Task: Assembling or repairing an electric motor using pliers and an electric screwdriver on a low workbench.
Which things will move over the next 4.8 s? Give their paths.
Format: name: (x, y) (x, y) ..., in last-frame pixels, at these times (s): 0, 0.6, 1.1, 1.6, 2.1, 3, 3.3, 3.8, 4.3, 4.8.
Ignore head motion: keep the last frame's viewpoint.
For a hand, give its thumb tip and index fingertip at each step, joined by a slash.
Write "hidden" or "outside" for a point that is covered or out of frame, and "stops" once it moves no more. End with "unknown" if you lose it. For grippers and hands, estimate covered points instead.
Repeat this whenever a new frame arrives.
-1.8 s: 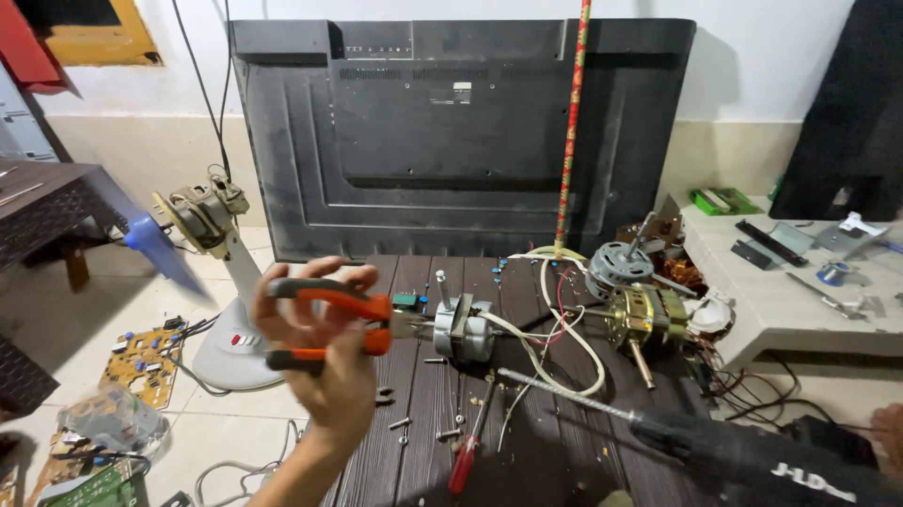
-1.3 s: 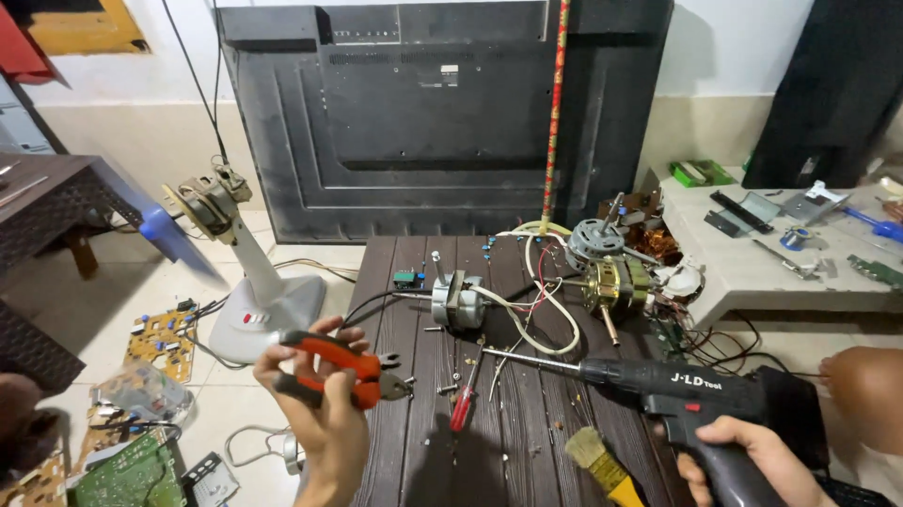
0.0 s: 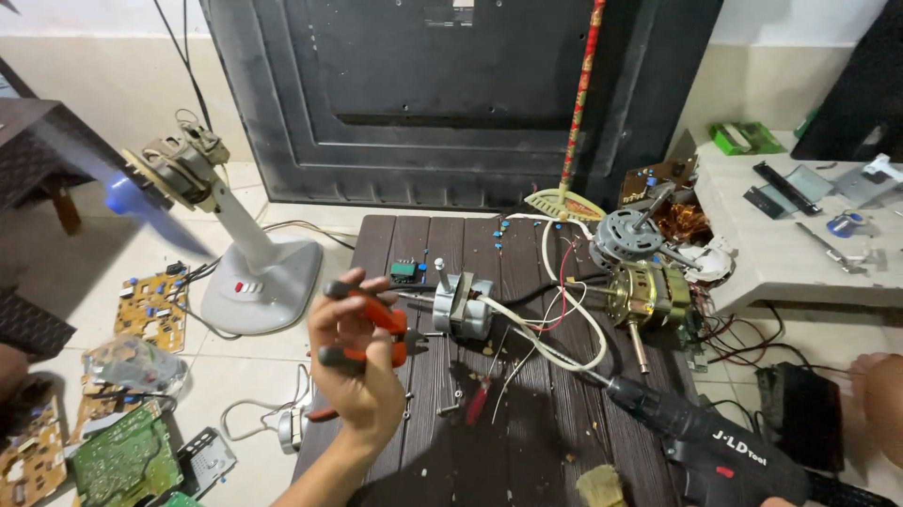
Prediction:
orange and black handled pliers: (375, 332) (374, 338) (359, 340) (345, 342) (338, 338) (340, 333) (347, 331) (386, 345) (378, 341) (387, 340)
black cordless drill driver: hidden (703, 450) (665, 457) stops
small silver motor with white cable: (463, 306) (463, 306) (463, 306) (463, 306) (451, 307) (459, 312) (438, 315) stops
small steel bolt: (449, 410) (449, 410) (449, 410) hidden hidden hidden hidden hidden (430, 341) (439, 343)
left hand: (381, 335)/(362, 306) (376, 331)/(362, 317) (362, 331)/(352, 322) (354, 331)/(346, 322) (352, 328)/(346, 319) (355, 328)/(349, 319) (369, 327)/(370, 313) (427, 344)/(427, 332) (418, 336)/(418, 334) (426, 339)/(426, 335)

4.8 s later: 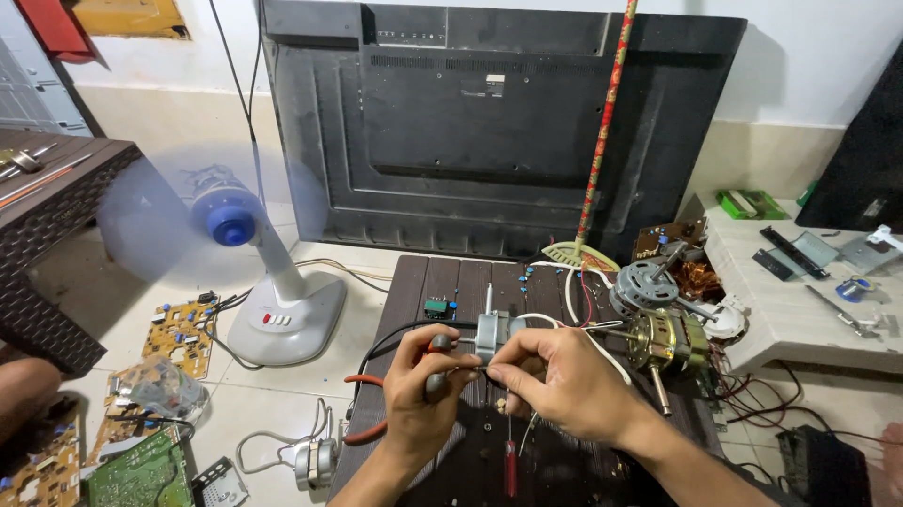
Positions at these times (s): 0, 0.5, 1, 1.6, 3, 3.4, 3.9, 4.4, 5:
small steel bolt: (483, 369) (481, 360) (480, 360) hidden hidden hidden hidden (470, 345) (475, 344)
right hand: (488, 374)/(490, 381) (492, 364)/(491, 371) (488, 366)/(484, 372) (529, 369)/(533, 359) (513, 362)/(509, 355) (504, 361)/(505, 350) (469, 373)/(464, 365) (490, 353)/(485, 351) (485, 355)/(481, 361)

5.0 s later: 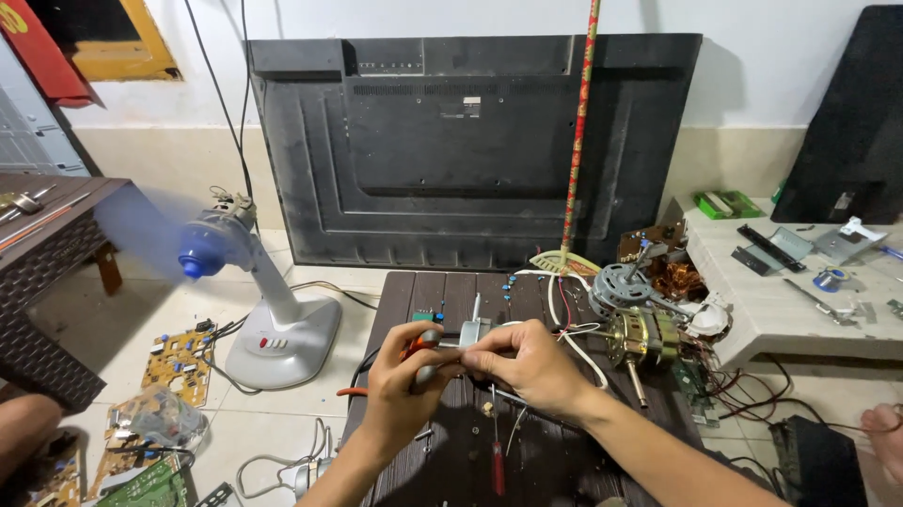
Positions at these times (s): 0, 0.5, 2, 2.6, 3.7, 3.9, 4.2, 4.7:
orange and black handled pliers: (423, 352) (447, 339) (448, 340) (449, 345) (454, 348) (453, 349) (455, 348) (391, 338)
left hand: (458, 360)/(458, 351) (465, 356)/(470, 346) (466, 358)/(465, 344) (462, 360)/(467, 348) (454, 366)/(469, 351) (454, 365)/(466, 351) (458, 367)/(469, 353) (390, 319)/(395, 324)
right hand: (463, 357)/(461, 364) (491, 371)/(494, 360) stops

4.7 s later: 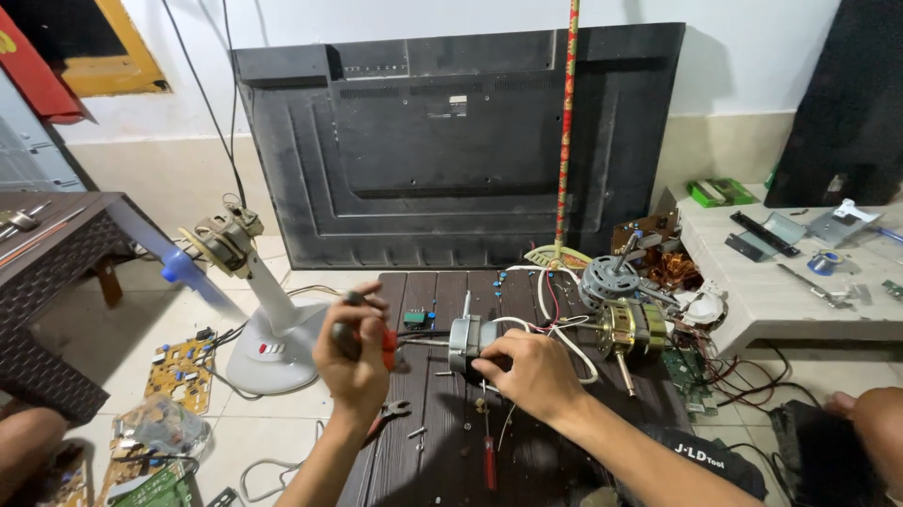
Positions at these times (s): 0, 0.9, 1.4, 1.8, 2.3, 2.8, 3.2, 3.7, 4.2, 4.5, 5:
orange and black handled pliers: (375, 338) (424, 341) (430, 340) (435, 336) (435, 340) (441, 337) (437, 336) (439, 329) (438, 329) (440, 331) (443, 342)
left hand: (374, 319)/(379, 324) (409, 348)/(409, 292) (426, 353)/(409, 289) (430, 343)/(407, 281) (419, 348)/(443, 316) (441, 339)/(420, 275) (432, 333)/(434, 295) (433, 338)/(441, 309) (432, 334)/(450, 342) (434, 345)/(452, 344) (441, 360)/(445, 366)

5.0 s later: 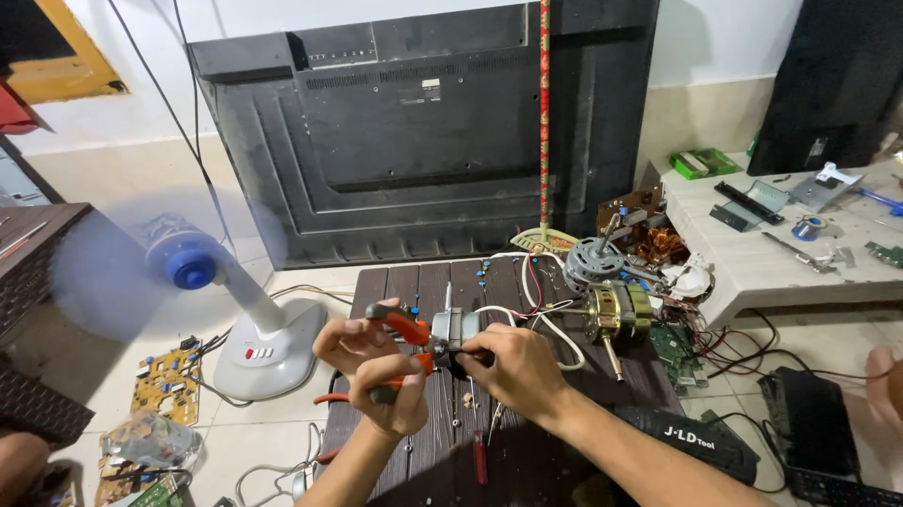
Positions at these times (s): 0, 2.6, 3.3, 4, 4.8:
orange and black handled pliers: (412, 345) (400, 377) (392, 375) stops
black cordless drill driver: (679, 441) hidden (732, 410) (705, 372) (702, 366)
small silver motor with white cable: (456, 335) (434, 343) (426, 337) stops
left hand: (410, 365)/(416, 370) (405, 376)/(385, 347) stops

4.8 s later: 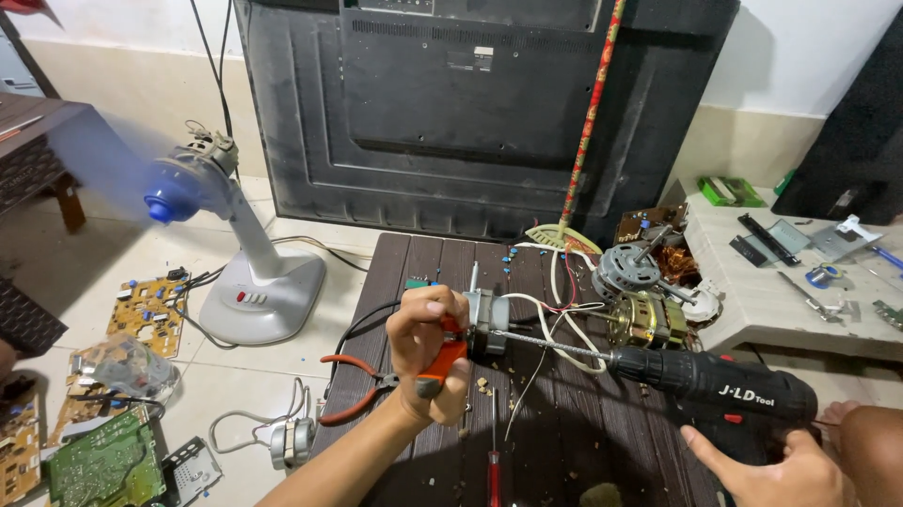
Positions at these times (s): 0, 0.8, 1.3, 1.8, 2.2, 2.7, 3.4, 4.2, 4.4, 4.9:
black cordless drill driver: (734, 396) (733, 394) (729, 392) (721, 390) (726, 386) (723, 382) (721, 381) (720, 381) (718, 379) (725, 399)
left hand: (455, 357)/(440, 319) (456, 359)/(442, 320) (456, 359)/(440, 320) (454, 360)/(439, 315) (462, 358)/(444, 316) (462, 355)/(445, 315) (464, 356)/(448, 315) (468, 362)/(457, 316) stops
right hand: (690, 430)/(755, 450) (692, 428)/(747, 445) (690, 427)/(745, 446) (684, 432)/(751, 480) (694, 425)/(747, 465) (693, 425)/(745, 452) (691, 425)/(747, 448) (689, 423)/(747, 453) (689, 423)/(747, 454) (694, 439)/(746, 468)

